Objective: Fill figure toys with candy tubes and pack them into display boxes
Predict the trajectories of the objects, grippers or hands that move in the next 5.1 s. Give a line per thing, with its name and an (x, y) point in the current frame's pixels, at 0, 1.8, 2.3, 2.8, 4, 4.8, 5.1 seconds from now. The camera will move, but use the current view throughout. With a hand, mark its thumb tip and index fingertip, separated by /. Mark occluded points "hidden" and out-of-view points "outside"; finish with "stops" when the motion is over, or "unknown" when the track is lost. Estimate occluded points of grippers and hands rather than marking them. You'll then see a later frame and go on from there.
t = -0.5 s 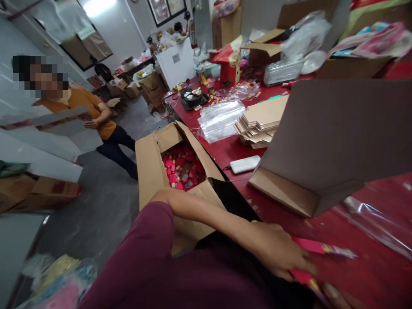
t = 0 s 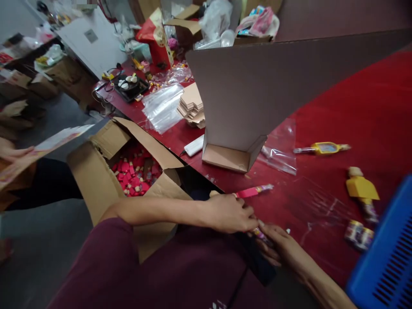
pink figure toy with candy tube: (252, 227) (283, 190) stops
pink figure toy: hidden hidden hidden (133, 147) (217, 190) (220, 191) (225, 190)
candy tube with yellow cap: hidden hidden hidden (324, 173) (235, 203) (230, 206) (235, 207)
right hand: (255, 216)/(249, 234) (319, 202)/(328, 199) outside (329, 172)/(334, 167) (232, 207)/(239, 203) (231, 205)/(226, 206) (233, 209)/(228, 204)

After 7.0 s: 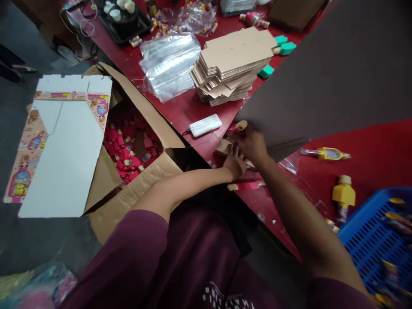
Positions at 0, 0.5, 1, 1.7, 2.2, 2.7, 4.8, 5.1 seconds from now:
pink figure toy with candy tube: (284, 190) (284, 190) (284, 190) (284, 190) (280, 176) (292, 178) (228, 141) (228, 141)
pink figure toy with candy tube: (247, 185) (244, 187) (264, 154) (232, 139) (234, 132) stops
cardboard display box: (303, 99) (316, 92) (321, 88) (309, 100) (322, 88) (311, 87) (368, 95) (368, 95)
left hand: (247, 165)/(248, 155) (249, 164)/(252, 151) (222, 167)/(229, 157) (222, 182)/(232, 164) (223, 181)/(233, 161) (231, 179)/(245, 167) unknown
right hand: (231, 131)/(235, 131) (253, 187)/(246, 180) (262, 160)/(269, 166) (230, 141)/(236, 137) (269, 165)/(274, 163) (285, 178)/(291, 177) unknown

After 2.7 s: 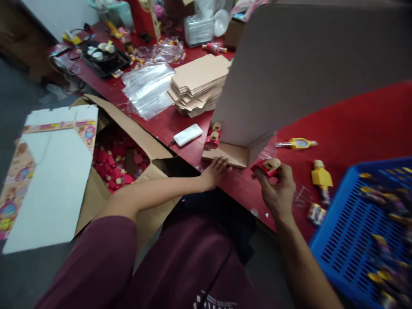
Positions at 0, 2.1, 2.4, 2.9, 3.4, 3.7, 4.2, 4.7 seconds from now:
pink figure toy with candy tube: (268, 170) (209, 146) stops
pink figure toy: hidden hidden hidden hidden hidden (111, 150) (228, 181) (231, 177)
pink figure toy: hidden hidden hidden hidden hidden (126, 147) (276, 186) (280, 186)
candy tube with yellow cap: hidden hidden hidden hidden (353, 189) (259, 184) (292, 212) (259, 204)
cardboard display box: (261, 94) (276, 98) stops

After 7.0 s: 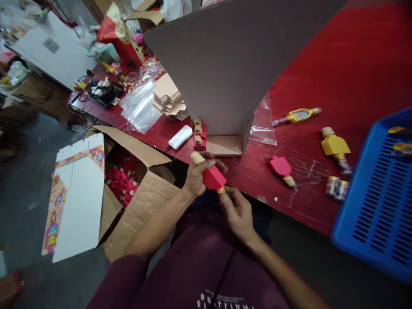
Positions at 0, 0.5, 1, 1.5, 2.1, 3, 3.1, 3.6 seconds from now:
pink figure toy: (213, 178) (223, 175) (234, 137) (215, 137) (214, 128) stops
pink figure toy: (281, 167) (281, 167) (281, 167) (281, 167) (284, 162) (270, 146) (268, 143) (258, 156)
candy tube with yellow cap: hidden hidden hidden hidden hidden (361, 169) (309, 171) (274, 179)
cardboard display box: (225, 86) (225, 86) (225, 86) (223, 85) (226, 76) stops
left hand: (217, 161)/(210, 158) (229, 180)/(224, 159) (222, 174)/(224, 160) (234, 171)/(228, 154) (275, 173)/(295, 166) (287, 129)/(276, 132) (282, 122)/(273, 128) (270, 138)/(257, 140)
right hand: (221, 194)/(219, 190) (228, 181)/(230, 171) (234, 143)/(238, 141) (217, 140)/(218, 138) (398, 183)/outside (355, 165)/(346, 161) (318, 167)/(318, 162) (263, 180)/(274, 170)

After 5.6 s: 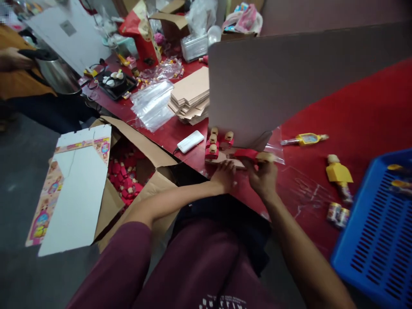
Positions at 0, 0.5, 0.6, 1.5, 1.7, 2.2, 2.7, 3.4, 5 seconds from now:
yellow figure toy with candy tube: (339, 173) (339, 173) (339, 173) (332, 167) (336, 160) (274, 161) (234, 165) (228, 158) (227, 154)
cardboard display box: (261, 99) (250, 98) (255, 95) (263, 100) (263, 100) (263, 100) (256, 102) (260, 106) (269, 101)
left hand: (236, 182)/(238, 168) (234, 185)/(235, 168) (234, 185)/(235, 169) (230, 186)/(234, 168) (229, 186)/(234, 168) (235, 190)/(241, 171) (238, 193)/(240, 177) (235, 191)/(245, 179) unknown

